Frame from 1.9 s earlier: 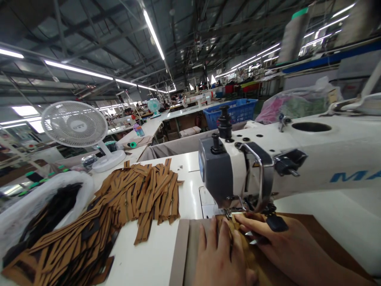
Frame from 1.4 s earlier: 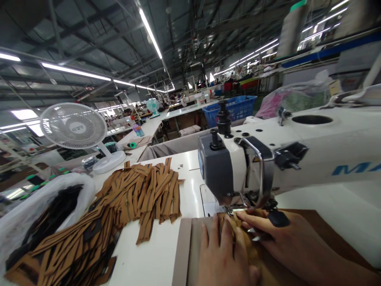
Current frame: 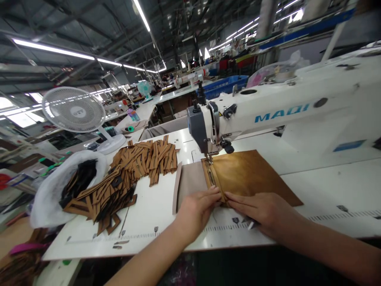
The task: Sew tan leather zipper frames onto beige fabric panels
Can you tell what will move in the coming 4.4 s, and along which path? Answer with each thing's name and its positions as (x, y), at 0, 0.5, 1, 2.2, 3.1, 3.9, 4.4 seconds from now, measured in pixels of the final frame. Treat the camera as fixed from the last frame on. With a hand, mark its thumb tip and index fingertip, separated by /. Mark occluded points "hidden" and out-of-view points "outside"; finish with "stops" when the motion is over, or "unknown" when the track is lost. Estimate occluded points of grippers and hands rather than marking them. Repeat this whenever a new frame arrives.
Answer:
tan leather panel with beige lining: (241, 181) (239, 181) (239, 181) (238, 179) (228, 161) (229, 161) (226, 158)
tan leather zipper frame: (213, 180) (212, 179) (210, 173) (211, 178) (209, 164) stops
small thread snips: (250, 226) (236, 221) (234, 210) (244, 224) (231, 188) hidden hidden
left hand: (217, 205)/(225, 198) (212, 198)/(221, 192) (207, 190)/(215, 187) (217, 205)/(224, 196) (215, 176)/(217, 173) (207, 171)/(214, 169) (210, 177)/(217, 175)
right hand: (256, 212)/(226, 203) (237, 216)/(231, 200) (239, 209)/(230, 198) (253, 208)/(225, 198) (238, 183)/(212, 175) (222, 177)/(219, 178) (219, 173)/(221, 181)

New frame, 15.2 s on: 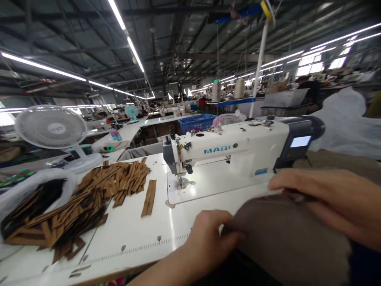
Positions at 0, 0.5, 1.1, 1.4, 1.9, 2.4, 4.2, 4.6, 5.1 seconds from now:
beige fabric panel: (289, 238) (219, 207) (221, 202) (222, 204) (223, 206) (228, 203) hidden (213, 204) (211, 199)
brown zipper: (149, 198) (149, 198) (149, 198) (149, 198) (149, 198) (149, 198) (175, 233) (177, 234) (193, 212)
small thread snips: hidden hidden (235, 236) (259, 233) (260, 230) hidden hidden (204, 216) (208, 214)
left hand: (241, 234)/(237, 224) (234, 234)/(232, 226) (208, 220)/(213, 221) (199, 222)/(197, 217) (199, 215)/(196, 216) (202, 211)/(208, 206) (172, 255)/(177, 234) (175, 244)/(179, 229) (190, 202)/(193, 196)

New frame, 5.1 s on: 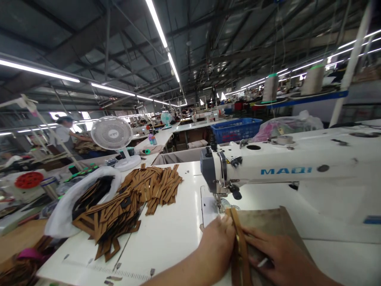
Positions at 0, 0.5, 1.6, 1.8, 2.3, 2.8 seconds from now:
beige fabric panel: (268, 238) (266, 230) (274, 243) (273, 241) (270, 241) (259, 227)
brown zipper: (239, 250) (243, 243) (247, 253) (247, 252) (246, 252) (242, 242)
small thread snips: (264, 262) (267, 261) (272, 270) (272, 269) hidden hidden
left hand: (234, 232)/(237, 225) (235, 239)/(238, 233) outside/(242, 227) outside/(242, 225) outside/(241, 229) (237, 247)/(239, 226)
right hand: (253, 255)/(233, 234) (259, 255)/(236, 224) (265, 260)/(240, 234) (264, 256)/(241, 228) (260, 270)/(240, 229) (261, 257)/(241, 220)

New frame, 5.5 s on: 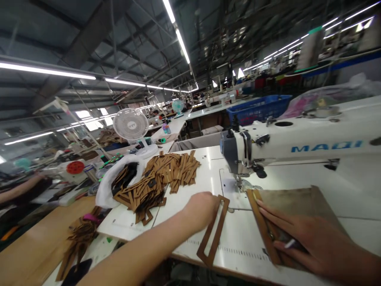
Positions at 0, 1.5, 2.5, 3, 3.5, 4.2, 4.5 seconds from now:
beige fabric panel: hidden (301, 214) hidden hidden hidden (301, 216) (291, 211)
tan leather zipper frame: (214, 230) (268, 219) (265, 211) (260, 203) (258, 206) (268, 225) (261, 222)
small thread snips: hidden (291, 239) hidden hidden hidden (290, 241) (281, 238)
left hand: (215, 208)/(219, 208) (255, 199)/(258, 194) (261, 198)/(259, 194) (251, 201)/(261, 193) (246, 200)/(258, 194) (254, 207)/(258, 203) (249, 207)/(250, 206)

